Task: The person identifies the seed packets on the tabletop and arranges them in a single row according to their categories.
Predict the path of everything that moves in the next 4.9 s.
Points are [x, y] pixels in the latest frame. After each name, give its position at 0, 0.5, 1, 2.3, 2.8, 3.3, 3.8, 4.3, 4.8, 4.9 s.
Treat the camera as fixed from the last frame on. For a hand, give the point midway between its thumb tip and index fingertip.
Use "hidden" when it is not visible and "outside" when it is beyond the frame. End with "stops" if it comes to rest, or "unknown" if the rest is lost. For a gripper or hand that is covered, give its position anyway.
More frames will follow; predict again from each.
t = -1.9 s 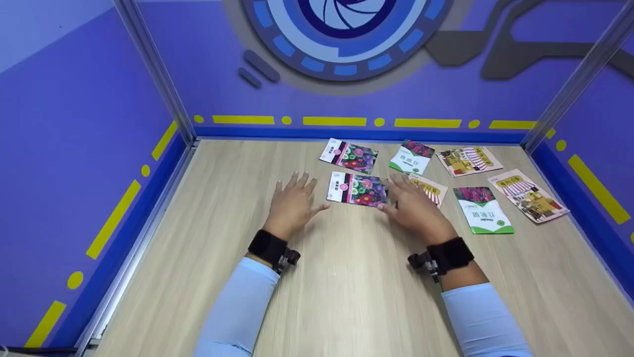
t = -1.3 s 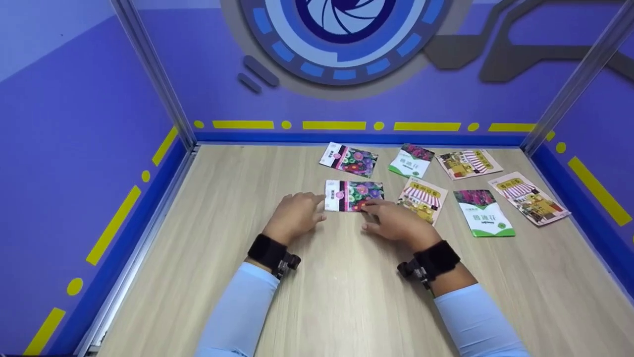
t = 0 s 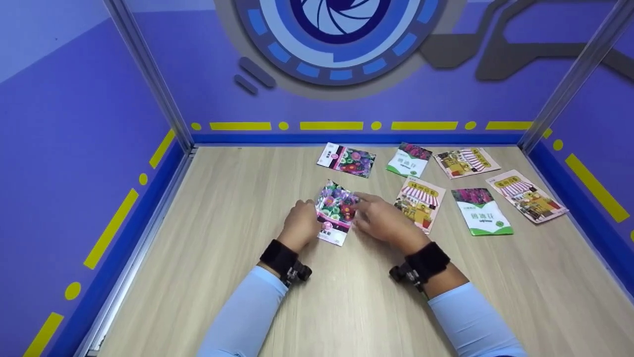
pink flower seed packet: [335, 212] [332, 177] [335, 167] [345, 158] [347, 158] [348, 158] [347, 157] [336, 165] [299, 192] [293, 192]
left hand: [322, 221] [325, 196] [327, 189] [329, 183] [329, 186] [331, 185] [330, 185] [317, 186] [286, 201] [278, 204]
right hand: [357, 216] [367, 190] [361, 193] [367, 188] [369, 188] [370, 188] [370, 188] [374, 186] [401, 203] [404, 207]

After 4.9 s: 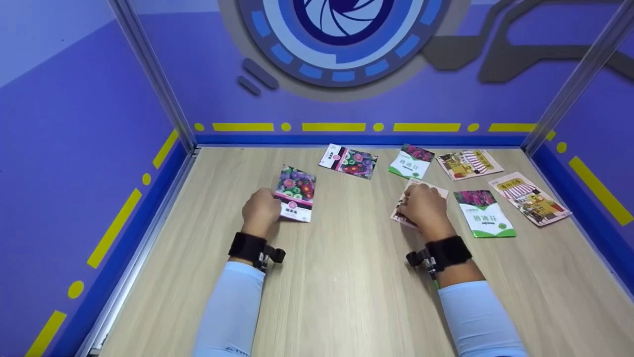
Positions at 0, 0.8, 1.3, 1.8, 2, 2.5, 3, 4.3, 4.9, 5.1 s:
pink flower seed packet: [295, 193] [280, 194] [245, 190] [235, 189] stops
pink flower seed packet: [349, 161] [349, 161] [349, 161] [349, 161] [349, 161] [349, 161] [349, 161] [332, 218] [320, 211] [319, 209]
left hand: [280, 205] [285, 209] [248, 209] [239, 208] [239, 207] [253, 193] [271, 193] [330, 227] stops
right hand: [406, 208] [407, 213] [407, 212] [408, 213] [408, 213] [398, 203] [357, 190] [345, 214] [344, 229] [344, 228]

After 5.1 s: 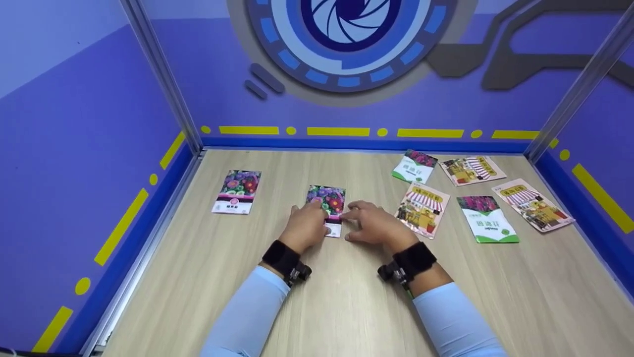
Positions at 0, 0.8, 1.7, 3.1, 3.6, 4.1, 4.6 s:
pink flower seed packet: [325, 209] [286, 196] [275, 193] stops
striped-awning seed packet: [421, 209] [421, 209] [421, 210] [380, 210] [357, 210] [343, 211] [323, 200]
left hand: [331, 229] [293, 216] [282, 209] [319, 208] [342, 224] [340, 236] [326, 226]
right hand: [347, 231] [390, 208] [414, 208] [389, 223] [363, 220] [358, 221] [353, 230]

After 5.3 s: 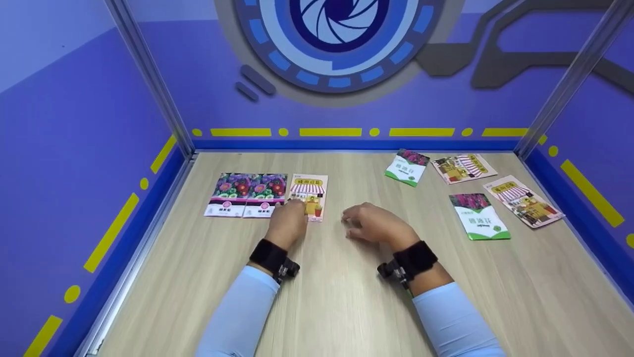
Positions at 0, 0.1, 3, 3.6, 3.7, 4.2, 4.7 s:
striped-awning seed packet: [523, 201] [523, 201] hidden hidden [525, 175] [449, 160] [375, 187]

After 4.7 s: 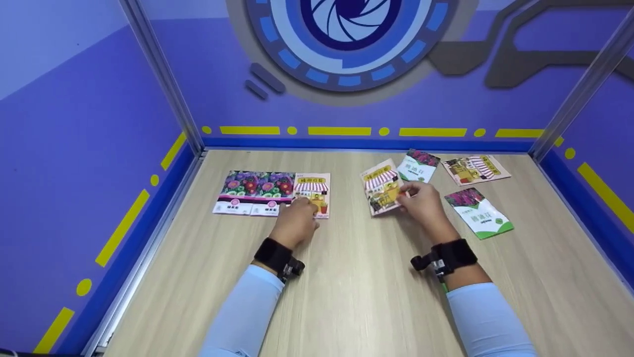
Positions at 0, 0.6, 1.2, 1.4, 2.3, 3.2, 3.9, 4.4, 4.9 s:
striped-awning seed packet: [383, 187] [372, 197] [357, 199] [354, 198] [349, 197] stops
striped-awning seed packet: [477, 170] [477, 170] [477, 170] [477, 170] [477, 170] [473, 168] [468, 177] [467, 176] [472, 155]
left hand: [321, 222] [323, 222] [324, 225] [326, 224] [335, 226] stops
right hand: [402, 198] [389, 217] [366, 219] [361, 218] [362, 211] [448, 200] [478, 197] [475, 196] [479, 176]

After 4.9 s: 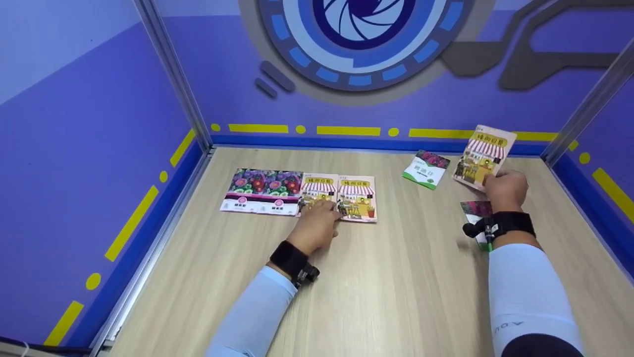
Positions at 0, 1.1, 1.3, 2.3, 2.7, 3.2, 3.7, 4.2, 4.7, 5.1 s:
striped-awning seed packet: [484, 158] [400, 199] [400, 199] [398, 201] stops
green and white seed packet: [427, 170] [427, 170] [427, 170] [433, 171] [464, 174] [464, 175] [464, 175] [464, 175] [463, 175] [459, 186]
right hand: [490, 180] [419, 212] [417, 214] [432, 199] [455, 204] [410, 215] [402, 218] [439, 200] [440, 201] [444, 204]

